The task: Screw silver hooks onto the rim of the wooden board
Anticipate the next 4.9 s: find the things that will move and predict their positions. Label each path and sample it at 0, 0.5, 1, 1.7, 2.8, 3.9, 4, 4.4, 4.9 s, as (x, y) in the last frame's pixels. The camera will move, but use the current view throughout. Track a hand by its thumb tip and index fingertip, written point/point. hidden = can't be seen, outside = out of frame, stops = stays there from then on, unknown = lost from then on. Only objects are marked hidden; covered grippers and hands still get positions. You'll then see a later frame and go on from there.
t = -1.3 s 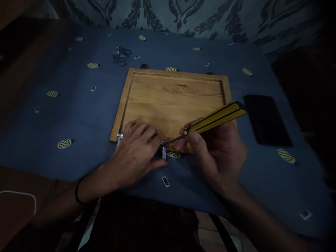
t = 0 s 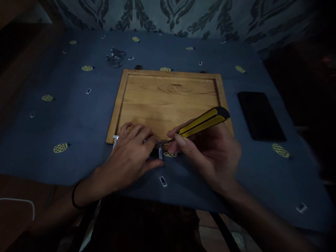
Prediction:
yellow and black screwdriver: (197, 125) (200, 125) (200, 126) (203, 123) (205, 124) (204, 129) (204, 130) (203, 128) (209, 126)
right hand: (171, 135)/(180, 133) (186, 132)/(176, 121) (177, 135)/(184, 128) (182, 132)/(189, 127) (192, 124)/(192, 123) (183, 137)/(188, 132) (182, 137)/(190, 135) (188, 133)/(186, 123) (190, 130)/(190, 122)

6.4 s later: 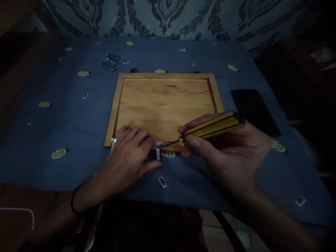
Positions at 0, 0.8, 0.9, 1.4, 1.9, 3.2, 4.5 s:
yellow and black screwdriver: (206, 129) (179, 147) (179, 149) (178, 156) stops
left hand: (161, 162)/(155, 145) (158, 161)/(155, 147) (158, 161)/(155, 147) (160, 161)/(155, 146) (150, 167)/(145, 142) (155, 167)/(148, 143) (146, 161)/(146, 145)
right hand: (180, 132)/(190, 135) (169, 150)/(166, 154) (170, 151)/(167, 155) (170, 153)/(155, 149) stops

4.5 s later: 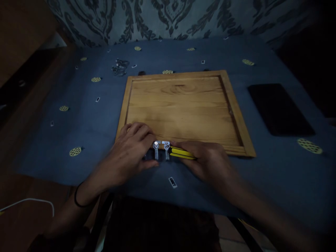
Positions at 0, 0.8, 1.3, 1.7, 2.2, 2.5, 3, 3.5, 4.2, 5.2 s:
yellow and black screwdriver: (187, 155) (187, 154) (187, 155) (187, 154) (187, 155) (187, 155) (187, 156) (190, 154) (264, 106) (215, 127)
left hand: (155, 161)/(154, 144) (155, 161)/(156, 142) (156, 162)/(156, 142) (159, 164)/(157, 142) (166, 167)/(161, 144) (169, 167)/(163, 145) (171, 165)/(163, 146) stops
right hand: (181, 152)/(164, 148) (181, 151)/(165, 146) (181, 151)/(165, 147) (180, 151)/(165, 148) (181, 152)/(165, 147) (181, 152)/(163, 148) (181, 152)/(164, 148) (180, 152)/(165, 144) (244, 105)/(213, 107) (202, 128)/(192, 128)

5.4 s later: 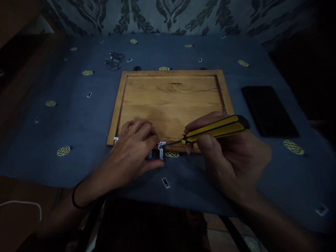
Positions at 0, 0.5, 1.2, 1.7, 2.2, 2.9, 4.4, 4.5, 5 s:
yellow and black screwdriver: (208, 131) (192, 125) (182, 127) (179, 127) (201, 119) (195, 122) (226, 116) (211, 122) (199, 125)
right hand: (191, 131)/(184, 132) (169, 137)/(172, 135) (156, 145)/(167, 133) (154, 147)/(162, 135) (170, 133)/(184, 130) (167, 135)/(181, 136) (197, 121)/(197, 113) (193, 123)/(192, 115) (180, 131)/(182, 125)

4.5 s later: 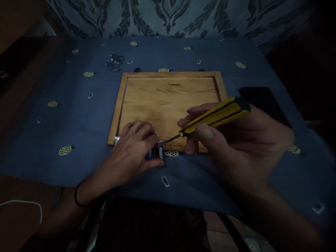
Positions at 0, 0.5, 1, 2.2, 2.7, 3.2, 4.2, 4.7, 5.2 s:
yellow and black screwdriver: (208, 120) (197, 123) (189, 122) (186, 121) (210, 115) (194, 123) (191, 129) (215, 120) (202, 124)
right hand: (191, 121)/(190, 114) (179, 129)/(180, 124) (175, 132)/(172, 123) (174, 135)/(169, 122) (189, 121)/(197, 115) (178, 132)/(183, 125) (175, 137)/(178, 130) (194, 122)/(206, 126) (182, 132)/(194, 131)

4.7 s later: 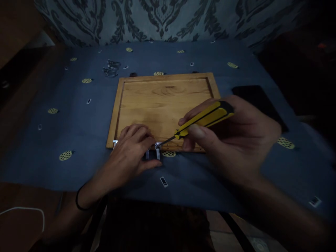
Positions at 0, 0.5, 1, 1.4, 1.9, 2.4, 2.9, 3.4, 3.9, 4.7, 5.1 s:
yellow and black screwdriver: (200, 121) (189, 126) (180, 129) (183, 133) (191, 128) (186, 130) (184, 133) (179, 131) (167, 131) (185, 125) (182, 127)
right hand: (181, 124)/(193, 127) (170, 133)/(184, 132) (167, 139)/(168, 131) (162, 145)/(177, 140) (166, 139)/(185, 133) (163, 145)/(181, 133) (165, 142)/(173, 131) (163, 144)/(169, 132) (157, 143)/(157, 133) (165, 135)/(185, 127) (161, 138)/(182, 129)

